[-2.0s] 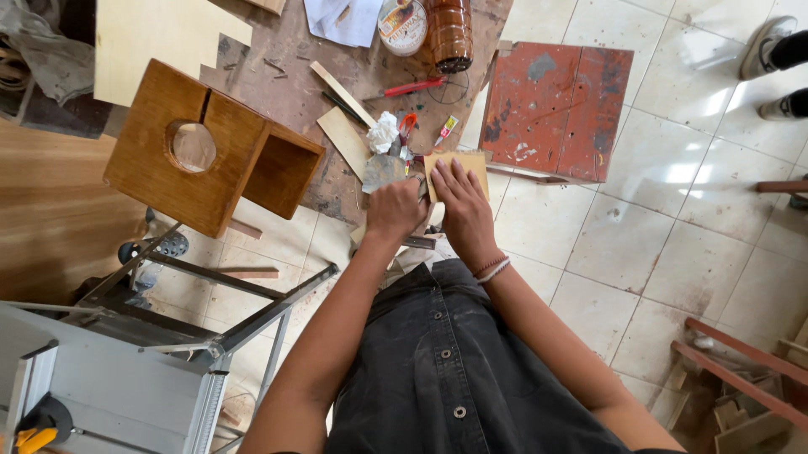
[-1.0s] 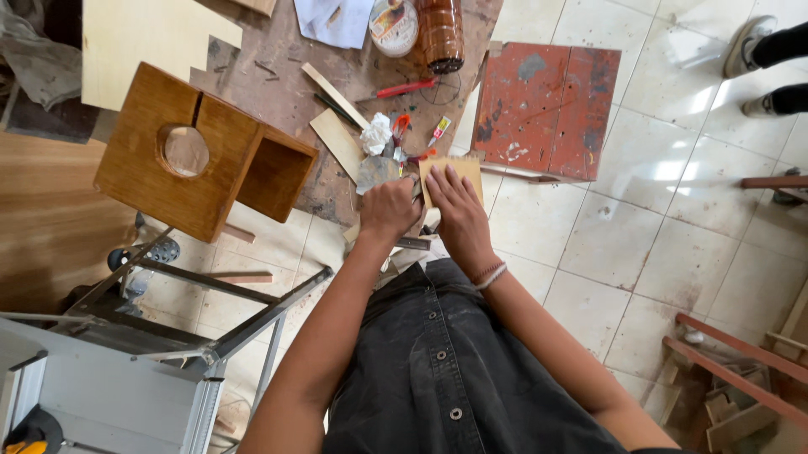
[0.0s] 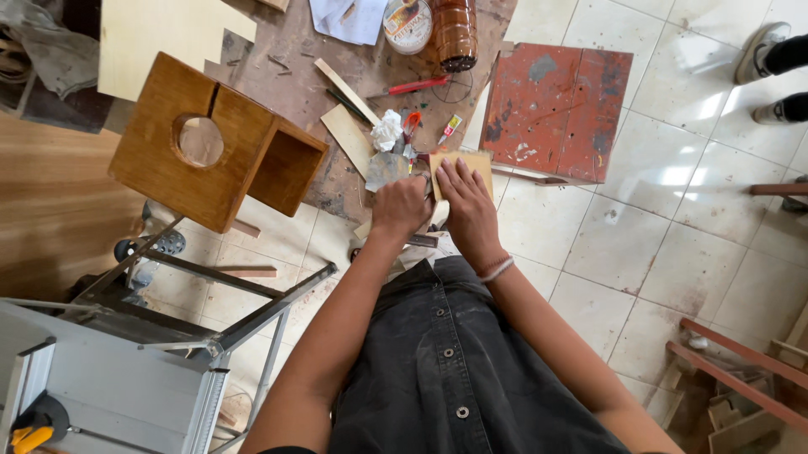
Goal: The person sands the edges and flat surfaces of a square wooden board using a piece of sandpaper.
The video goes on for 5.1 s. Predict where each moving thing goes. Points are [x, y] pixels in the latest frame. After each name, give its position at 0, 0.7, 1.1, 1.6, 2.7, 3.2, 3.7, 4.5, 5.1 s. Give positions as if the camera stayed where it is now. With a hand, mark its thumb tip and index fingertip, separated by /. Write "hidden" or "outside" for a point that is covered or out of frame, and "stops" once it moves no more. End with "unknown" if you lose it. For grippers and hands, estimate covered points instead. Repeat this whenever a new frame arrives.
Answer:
tan sandpaper piece: [462, 174] [483, 201] [465, 173] [484, 157] [508, 186] [495, 210] [449, 194] stops
left hand: [432, 196]/[422, 194] [440, 197]/[428, 187] [436, 201]/[427, 188] [438, 200]/[426, 192] [440, 194]/[449, 184] [439, 202]/[420, 195] [425, 204]/[415, 215] [414, 202]/[413, 214] [417, 202]/[412, 213]
right hand: [455, 197]/[436, 171] [488, 210]/[482, 194] [471, 195]/[453, 178] [482, 186]/[460, 167] [557, 195]/[515, 192] [503, 196]/[507, 199] [445, 179]/[454, 179] [442, 173]/[457, 177] [439, 176]/[455, 182]

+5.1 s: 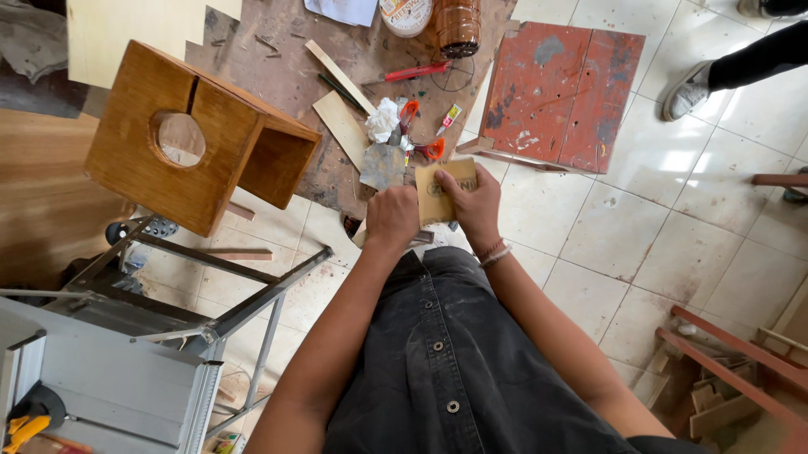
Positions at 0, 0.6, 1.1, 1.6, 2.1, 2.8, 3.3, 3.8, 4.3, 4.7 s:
tan sandpaper piece: [446, 190] [445, 195] [440, 192] [441, 193] [441, 194] [453, 203] [510, 241] [511, 244] [519, 250] [518, 262]
square pale wooden board: hidden hidden hidden hidden hidden [419, 193] [427, 188] [424, 185] [459, 196] [507, 219]
left hand: [413, 198]/[408, 210] [413, 200]/[407, 208] [414, 193]/[408, 206] [410, 192]/[403, 207] [410, 190]/[403, 204] [412, 193]/[407, 202] [427, 191]/[428, 180] [425, 191]/[435, 173] [440, 188]/[417, 147] [477, 251]/[457, 196]
right hand: [436, 174]/[454, 179] [438, 176]/[453, 182] [437, 173]/[449, 177] [438, 175]/[450, 179] [436, 175]/[448, 179] [449, 187]/[463, 190] [510, 228]/[520, 233] [513, 231]/[523, 235] [521, 236]/[529, 241] [522, 249]/[525, 256]

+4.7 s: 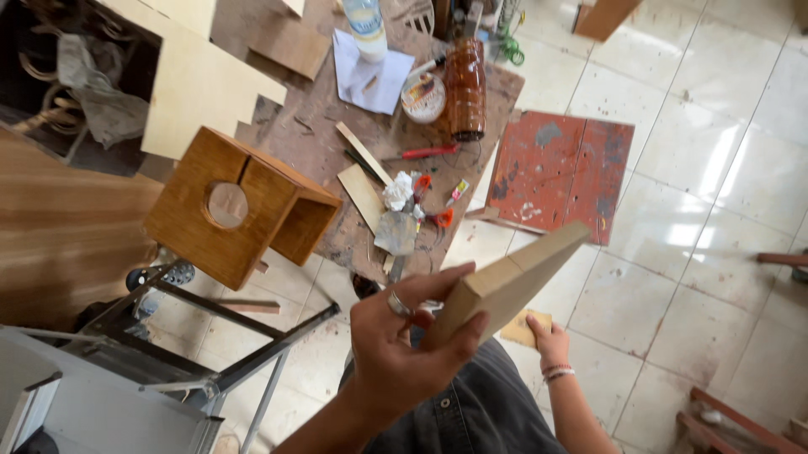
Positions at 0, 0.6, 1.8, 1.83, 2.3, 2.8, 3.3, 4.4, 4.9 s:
tan sandpaper piece: [524, 328] hidden [521, 291] [519, 292] [489, 286] [501, 287] [498, 258] [468, 258] [465, 261]
square pale wooden board: [505, 288] [498, 290] [448, 252] [447, 253] [422, 268] [427, 273] [455, 271] [428, 261] [428, 261]
left hand: [479, 314]/[463, 266] [397, 232]/[396, 212] [369, 238]/[364, 220] [378, 249]/[360, 222] [407, 288]/[417, 276] [409, 282]/[416, 271] [439, 275]/[444, 268] [432, 266]/[446, 265] [431, 268]/[445, 267]
right hand: [528, 315]/[531, 322] [564, 282]/[583, 268] [538, 262]/[530, 256] [535, 262]/[526, 256] [493, 261]/[485, 263] [512, 299]/[517, 292] [502, 275]/[513, 273] [482, 275]/[469, 252] [480, 277]/[466, 254]

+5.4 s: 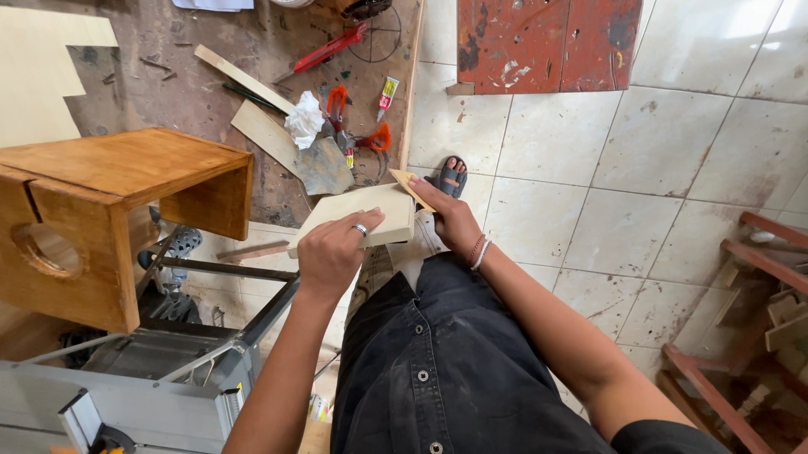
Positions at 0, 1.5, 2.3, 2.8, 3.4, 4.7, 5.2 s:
tan sandpaper piece: [412, 190] [411, 193] [413, 195] [413, 218] [414, 204] stops
square pale wooden board: [355, 218] [354, 210] [365, 202] [373, 188] [376, 183] [376, 179] [376, 176]
left hand: [362, 222]/[379, 216] [363, 213]/[380, 212] [364, 206]/[387, 207] [367, 202]/[390, 204] [382, 197]/[392, 202] stops
right hand: [434, 204]/[406, 183] [433, 206]/[410, 191] [431, 204]/[413, 186] [425, 225]/[417, 202] [424, 218]/[415, 197] [437, 214]/[415, 204] [431, 213]/[415, 201]

